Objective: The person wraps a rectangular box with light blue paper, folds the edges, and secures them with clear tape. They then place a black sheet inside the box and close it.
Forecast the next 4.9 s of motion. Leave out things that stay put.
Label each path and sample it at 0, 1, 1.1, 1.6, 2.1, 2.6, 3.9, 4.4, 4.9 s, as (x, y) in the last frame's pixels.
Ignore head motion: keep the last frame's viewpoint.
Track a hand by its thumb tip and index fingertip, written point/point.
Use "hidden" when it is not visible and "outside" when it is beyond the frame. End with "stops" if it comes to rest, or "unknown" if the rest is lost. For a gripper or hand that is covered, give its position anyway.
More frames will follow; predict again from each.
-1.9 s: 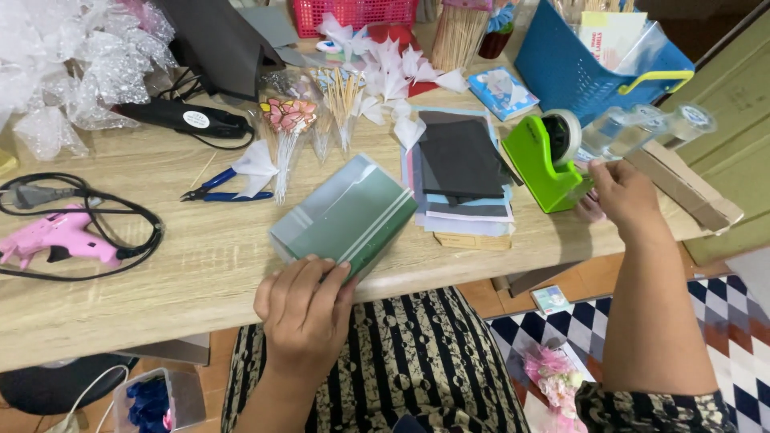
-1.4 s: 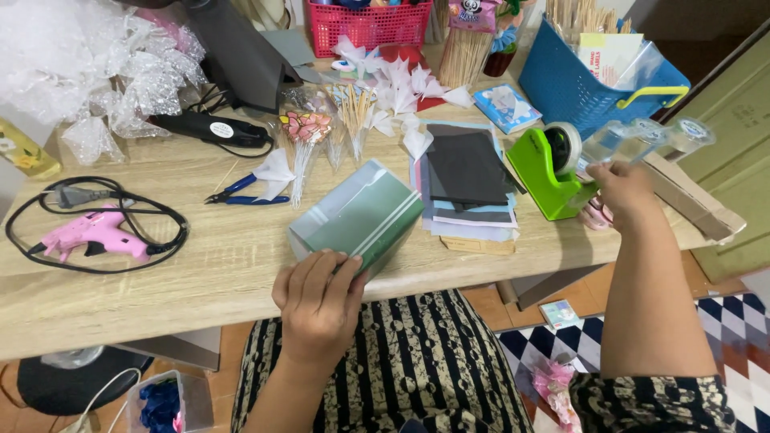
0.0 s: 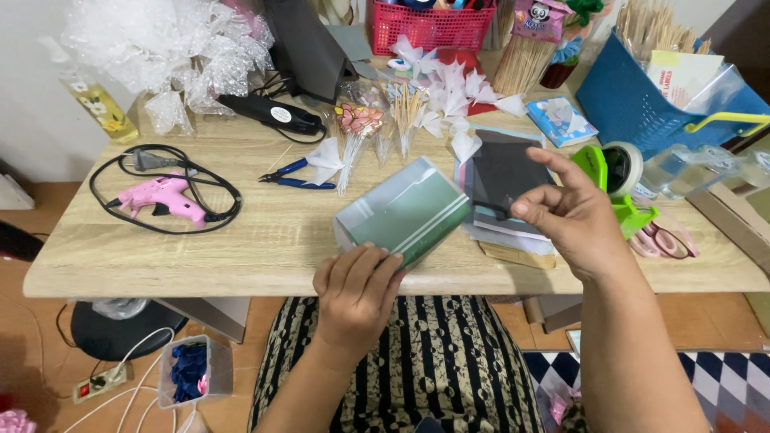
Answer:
left hand: (403, 267)/(396, 258) (403, 268)/(402, 256) (404, 267)/(402, 256) (411, 282)/(404, 253) (369, 267)/(391, 262) (393, 261)/(406, 256) (394, 255)/(405, 258) (408, 255)/(408, 260) (400, 259)/(416, 257)
right hand: (518, 208)/(530, 154) (456, 205)/(471, 164) (453, 202)/(471, 169) (510, 233)/(513, 217) (675, 196)/(663, 209) (648, 199)/(655, 217) (637, 228)/(660, 245) (630, 231)/(643, 236) (487, 231)/(488, 223)

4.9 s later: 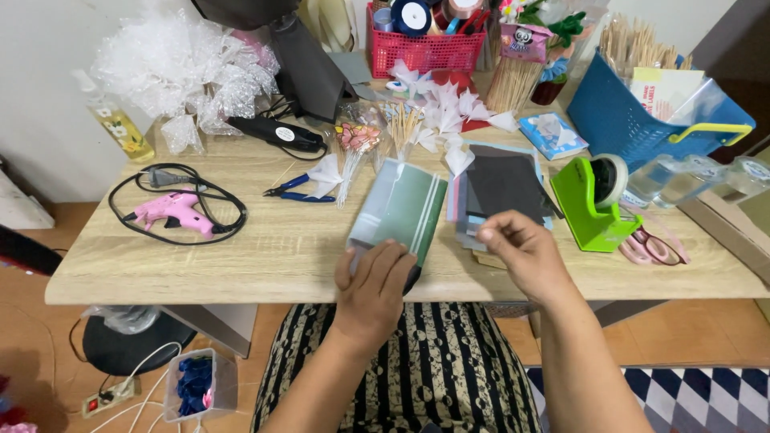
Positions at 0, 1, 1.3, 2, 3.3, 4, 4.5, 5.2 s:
left hand: (398, 258)/(412, 256) (409, 256)/(419, 254) (407, 259)/(421, 255) (386, 286)/(350, 246) (400, 263)/(400, 246) (419, 270)/(407, 257) (403, 274)/(412, 251) (401, 267)/(414, 250)
right hand: (482, 233)/(482, 226) (424, 237)/(436, 225) (430, 233)/(428, 246) (410, 285)/(426, 259) (464, 247)/(462, 237) (670, 197)/(681, 193) (619, 196)/(619, 208) (632, 196)/(638, 204)

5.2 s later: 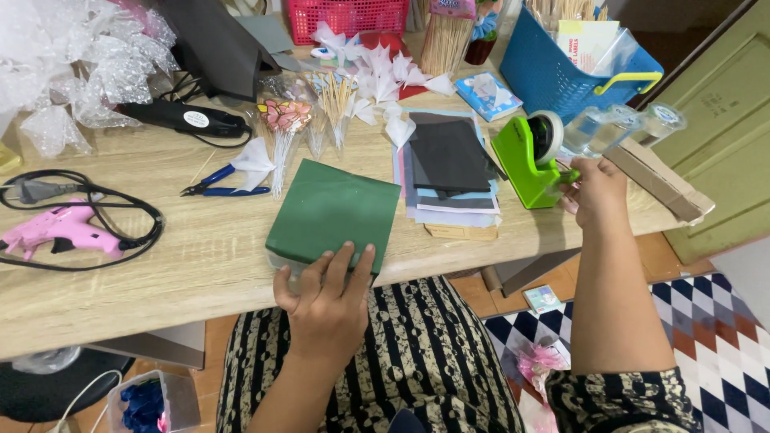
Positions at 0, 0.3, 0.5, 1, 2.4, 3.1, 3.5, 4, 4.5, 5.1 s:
left hand: (357, 271)/(369, 252) (356, 269)/(368, 252) (360, 266)/(368, 253) (355, 267)/(367, 251) (372, 273)/(369, 264) (359, 272)/(376, 261) (358, 270)/(379, 260) (368, 269)/(375, 261) (353, 279)/(362, 260) (373, 248)/(363, 204)
right hand: (576, 160)/(581, 167) (575, 181)/(574, 182) (572, 183)/(576, 188) (566, 188)/(565, 189) (386, 256)/(389, 261) (379, 258)/(387, 268) (380, 261)/(389, 271) (397, 264)/(405, 255) (425, 264)/(429, 248) (597, 169)/(596, 171)

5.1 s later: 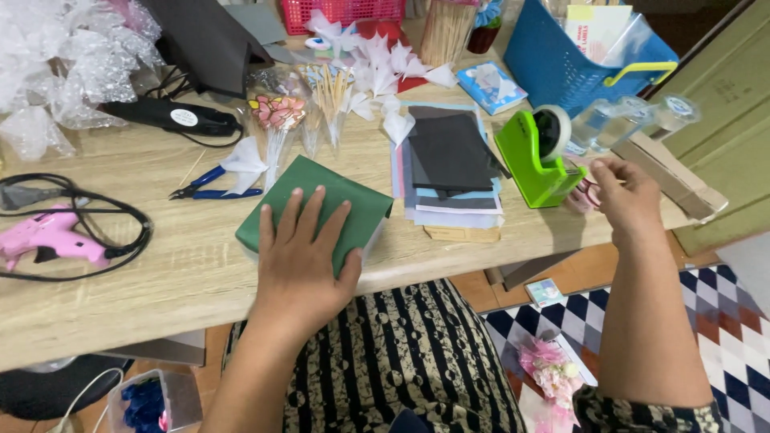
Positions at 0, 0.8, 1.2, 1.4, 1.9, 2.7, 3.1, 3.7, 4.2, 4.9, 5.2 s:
box wrapped in green and light blue paper: (315, 218) (319, 215) (320, 216) (320, 217) (319, 219) (320, 221) (318, 218) (303, 233) (307, 229) (300, 221) (296, 222)
left hand: (355, 250)/(345, 203) (362, 249)/(350, 205) (363, 253)/(350, 209) (359, 255)/(348, 212) (355, 256)/(346, 213) (359, 258)/(350, 216) (356, 257)/(347, 214) (334, 303)/(300, 274) (333, 295)/(334, 255) (331, 286)/(352, 261) (323, 283)/(352, 246)
right hand: (595, 163)/(594, 165) (588, 181)/(588, 184) (569, 184)/(567, 193) (484, 202)/(485, 199) (381, 233)/(390, 210) (379, 224)/(402, 217) (385, 252)/(404, 246) (363, 287)/(392, 225) (383, 274)/(409, 220) (565, 191)/(577, 179) (581, 161)/(581, 166)

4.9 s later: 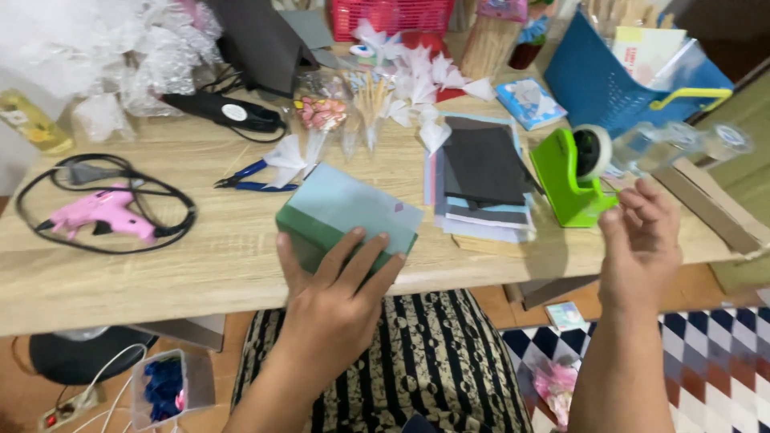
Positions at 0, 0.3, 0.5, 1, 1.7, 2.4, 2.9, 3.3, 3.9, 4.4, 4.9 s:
box wrapped in green and light blue paper: (349, 221) (346, 220) (346, 222) (344, 226) (345, 229) (343, 237) (345, 232) (340, 235) (355, 226) (352, 224) (349, 223)
left hand: (373, 287)/(397, 264) (364, 283)/(397, 249) (361, 282)/(400, 249) (360, 278)/(401, 247) (360, 282)/(402, 254) (367, 292)/(400, 264) (369, 289)/(401, 262) (378, 292)/(387, 277) (389, 300)/(385, 274) (382, 277)/(390, 268) (379, 276)/(389, 269)
right hand: (612, 210)/(626, 199) (626, 181)/(624, 186) (607, 180)/(608, 191) (605, 174)/(607, 186) (601, 206)/(605, 212) (406, 249)/(418, 221) (412, 256)/(422, 229) (381, 291)/(438, 209) (423, 268)/(435, 235) (637, 171)/(642, 167) (590, 175)/(590, 187)

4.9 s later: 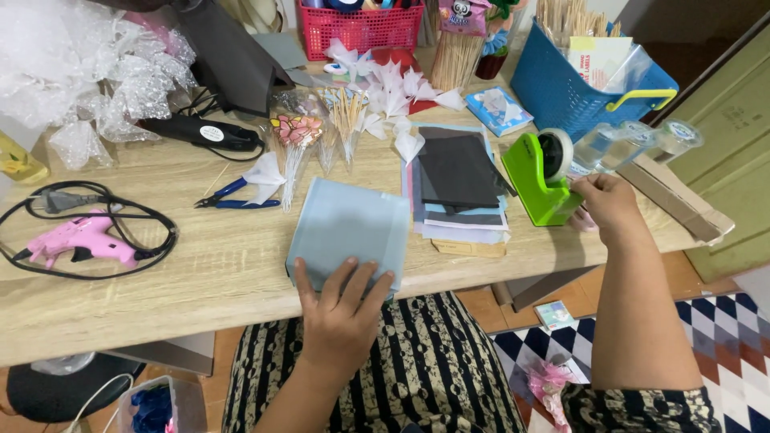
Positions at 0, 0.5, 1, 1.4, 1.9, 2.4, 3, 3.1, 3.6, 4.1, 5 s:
box wrapped in green and light blue paper: (349, 237) (350, 236) (352, 237) (349, 238) (348, 236) (351, 238) (317, 205) (317, 205) (333, 202) (350, 216) (349, 236)
left hand: (379, 287)/(388, 280) (383, 285)/(388, 279) (381, 286)/(394, 276) (371, 281)/(392, 276) (375, 283)/(389, 278) (381, 294)/(394, 270) (278, 331)/(254, 286) (273, 305)/(230, 283) (325, 271)/(283, 231) (350, 298)/(317, 251) (347, 316)/(311, 274)
right hand: (575, 181)/(576, 192) (579, 200)/(583, 215) (522, 214)/(523, 219) (409, 267)/(405, 268) (396, 271)/(401, 273) (416, 274)/(425, 266) (407, 292)/(416, 241) (409, 287)/(416, 245) (389, 287)/(409, 229) (393, 289)/(422, 226) (429, 263)/(447, 216)

